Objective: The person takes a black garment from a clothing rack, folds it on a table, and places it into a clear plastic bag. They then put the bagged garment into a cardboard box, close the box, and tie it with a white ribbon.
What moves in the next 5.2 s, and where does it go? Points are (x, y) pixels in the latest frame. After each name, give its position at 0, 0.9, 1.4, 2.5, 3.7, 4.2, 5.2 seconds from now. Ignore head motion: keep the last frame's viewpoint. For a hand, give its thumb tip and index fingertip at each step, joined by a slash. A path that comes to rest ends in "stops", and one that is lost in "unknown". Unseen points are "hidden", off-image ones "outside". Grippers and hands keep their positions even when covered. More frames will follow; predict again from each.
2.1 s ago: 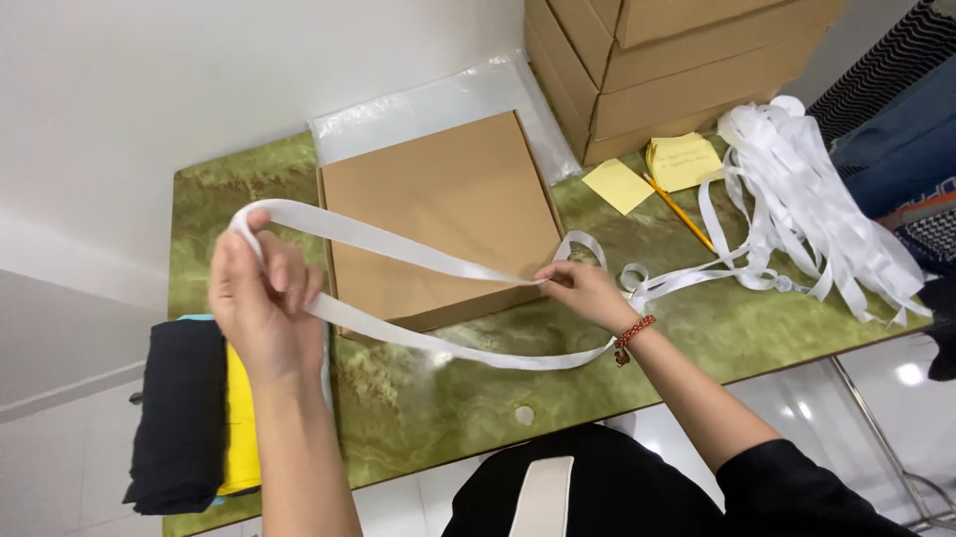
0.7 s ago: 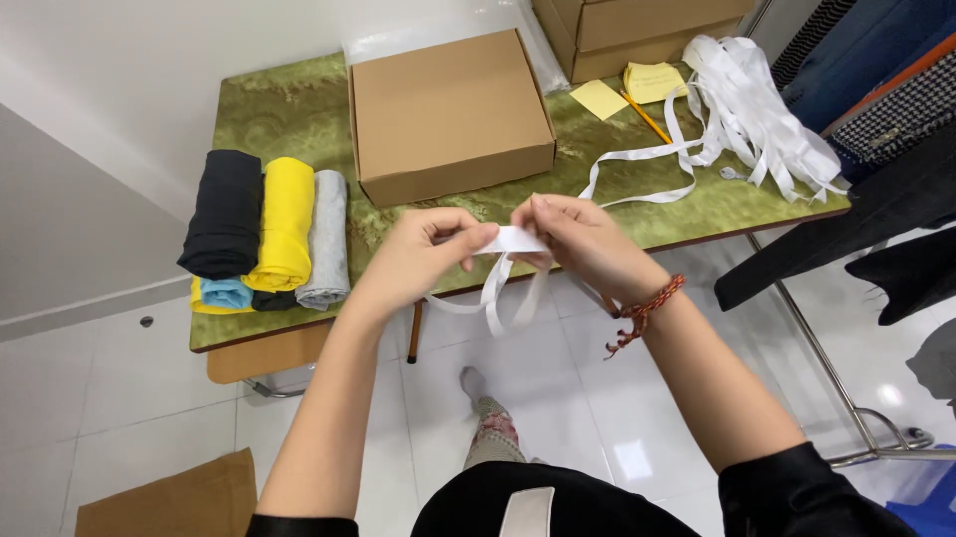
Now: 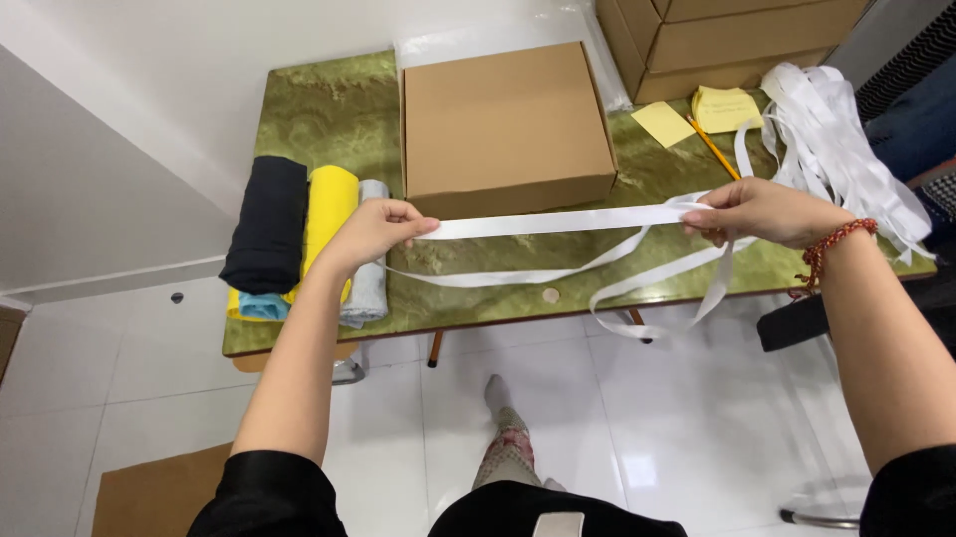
brown cardboard box: (506, 127) (506, 127) (515, 147) (516, 101) stops
white ribbon strip: (556, 222) (507, 123) (516, 156) (497, 230) (499, 165) (525, 161) (532, 166)
left hand: (440, 222)/(425, 239) (384, 137)/(380, 155) (408, 187)/(414, 196) (368, 143)/(378, 153) (513, 155)/(511, 157) (543, 158)/(538, 139) (524, 166)/(524, 182)
right hand: (684, 221)/(700, 244) (624, 100)/(629, 114) (617, 128)/(611, 138) (657, 104)/(648, 113) (593, 143)/(585, 139) (535, 162)/(534, 160) (551, 165)/(553, 173)

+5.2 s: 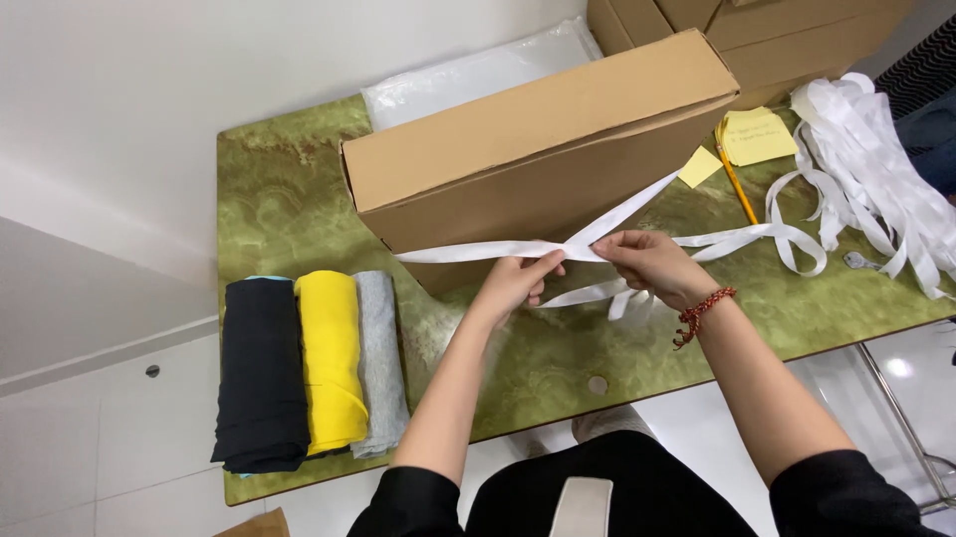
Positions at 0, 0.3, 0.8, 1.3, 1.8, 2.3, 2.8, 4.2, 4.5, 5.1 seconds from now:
white ribbon strip: (571, 249) (564, 252) (565, 269) (574, 258) (572, 264) (544, 278) (522, 251) (564, 252) (575, 243) (554, 216)
left hand: (562, 253)/(560, 265) (509, 332)/(507, 315) (458, 515)/(437, 493) (582, 302)/(553, 279) (517, 326)/(528, 323) (416, 290)/(444, 298) unknown
right hand: (596, 249)/(597, 255) (577, 237)/(583, 248) (575, 250)/(582, 257) (586, 252)/(591, 261) (583, 257)/(590, 268) (546, 300)/(543, 307) (539, 296)/(534, 305) (586, 265)/(575, 263) (585, 268)/(575, 270) (540, 241)/(532, 246)

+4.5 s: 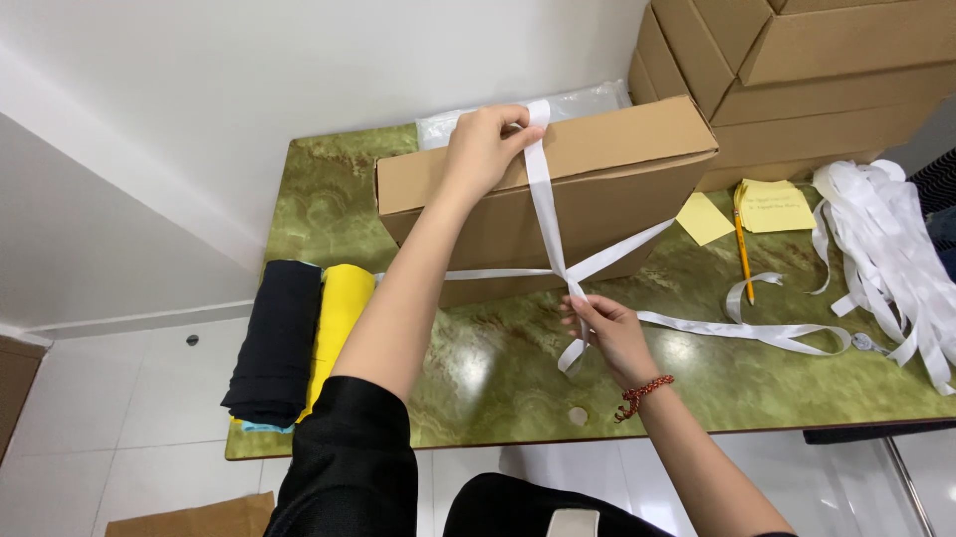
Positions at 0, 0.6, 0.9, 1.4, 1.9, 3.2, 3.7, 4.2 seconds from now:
brown cardboard box: (544, 201) (549, 200) (554, 198) (545, 202) (496, 202) (516, 334) (540, 307) (539, 305)
white ribbon strip: (565, 273) (552, 247) (553, 247) (544, 250) (491, 234) (504, 279) (523, 294) (530, 301)
left hand: (540, 134)/(531, 136) (536, 128)/(515, 82) (563, 144)/(546, 137) (545, 206)/(535, 128) (437, 155)/(444, 105) (483, 416)/(507, 354) (532, 401)/(552, 390) (509, 372)/(511, 352)
right hand: (573, 299)/(565, 300) (541, 270)/(534, 274) (538, 269)/(534, 273) (531, 295)/(526, 294) (549, 336)/(544, 332) (560, 229)/(538, 215) (542, 285)/(531, 268) (525, 332)/(522, 302)

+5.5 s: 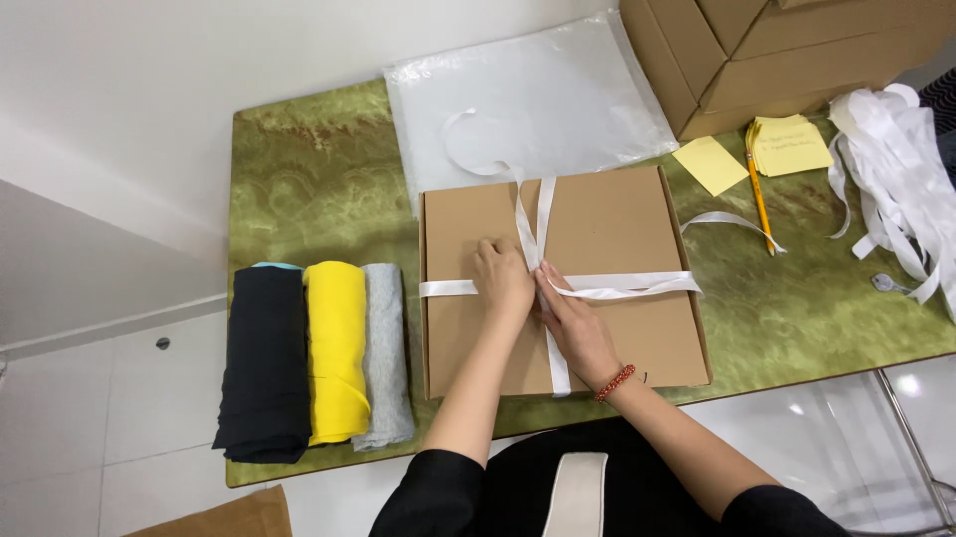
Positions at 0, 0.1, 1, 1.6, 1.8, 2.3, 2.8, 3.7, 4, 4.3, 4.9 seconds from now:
left hand: (531, 270)/(514, 255) (527, 271)/(509, 252) (542, 262)/(537, 267) (537, 274)/(528, 231) (543, 266)/(533, 227) (548, 283)/(543, 262) (549, 279)/(559, 271) (540, 270)/(550, 260) (549, 258)/(547, 258) stops
right hand: (540, 313)/(534, 271) (543, 314)/(536, 269) (552, 312)/(551, 261) (545, 311)/(562, 256) (545, 301)/(568, 245) (551, 294)/(566, 246) (600, 208)/(599, 198) (548, 308)/(538, 302) (542, 344)/(531, 333) (628, 312)/(616, 299) (670, 269)/(671, 262)

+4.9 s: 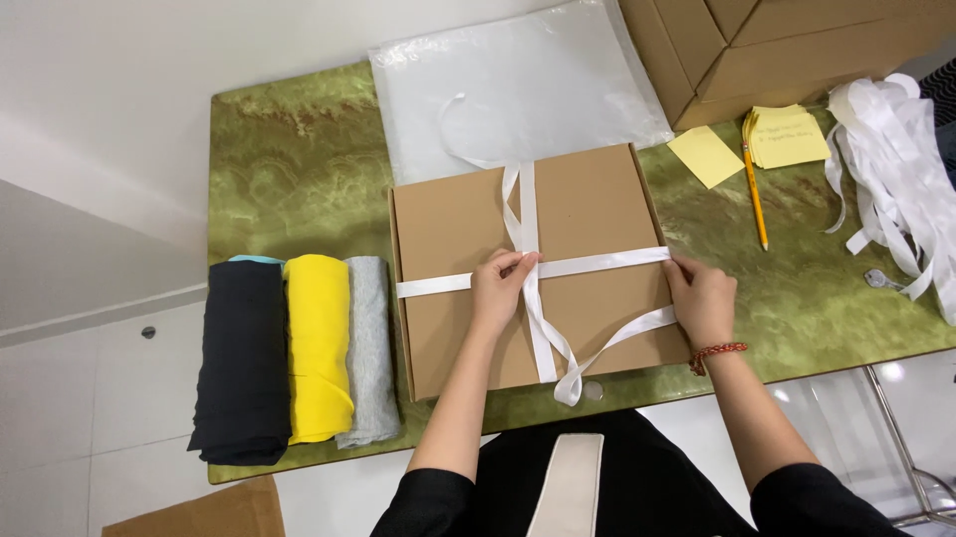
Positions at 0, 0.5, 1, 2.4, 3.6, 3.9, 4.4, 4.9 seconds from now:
left hand: (536, 256)/(539, 257) (538, 257)/(540, 258) (538, 256)/(539, 256) (553, 262)/(544, 261) (536, 268)/(541, 267) (540, 267)/(539, 263) (539, 270)/(537, 270) (511, 268)/(517, 282)
right hand: (667, 263)/(668, 255) (664, 254)/(665, 237) (525, 308)/(535, 288) (539, 241)/(532, 225) (734, 295)/(745, 264) (545, 230)/(552, 228) (533, 257)/(544, 261) (545, 243)/(544, 243)

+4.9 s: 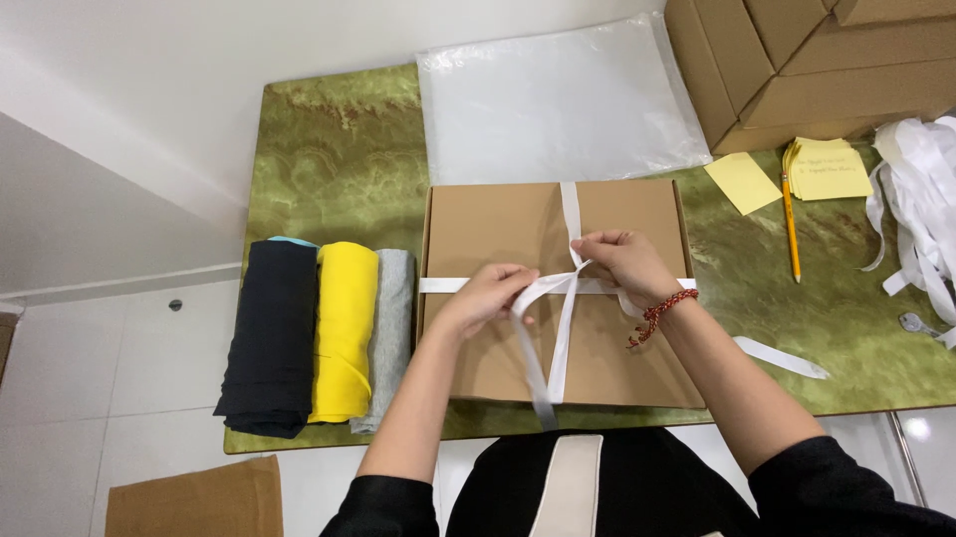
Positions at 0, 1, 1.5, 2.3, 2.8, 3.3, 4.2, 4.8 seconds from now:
white ribbon strip: (571, 279) (536, 285) (540, 286) (546, 283) (546, 290) (537, 293) (534, 295) (547, 301)
left hand: (538, 273)/(542, 287) (454, 183)/(443, 184) (561, 187)/(562, 192) (509, 276)/(503, 282) (488, 288)/(484, 302) (483, 292)/(477, 301) (481, 292)/(478, 304) (477, 293)/(476, 310)
right hand: (574, 251)/(573, 252) (543, 271)/(542, 272) (548, 265)/(542, 265) (556, 268)/(553, 268) (586, 300)/(590, 308) (606, 295)/(608, 318) (602, 307)/(595, 327) (587, 309)/(606, 332)

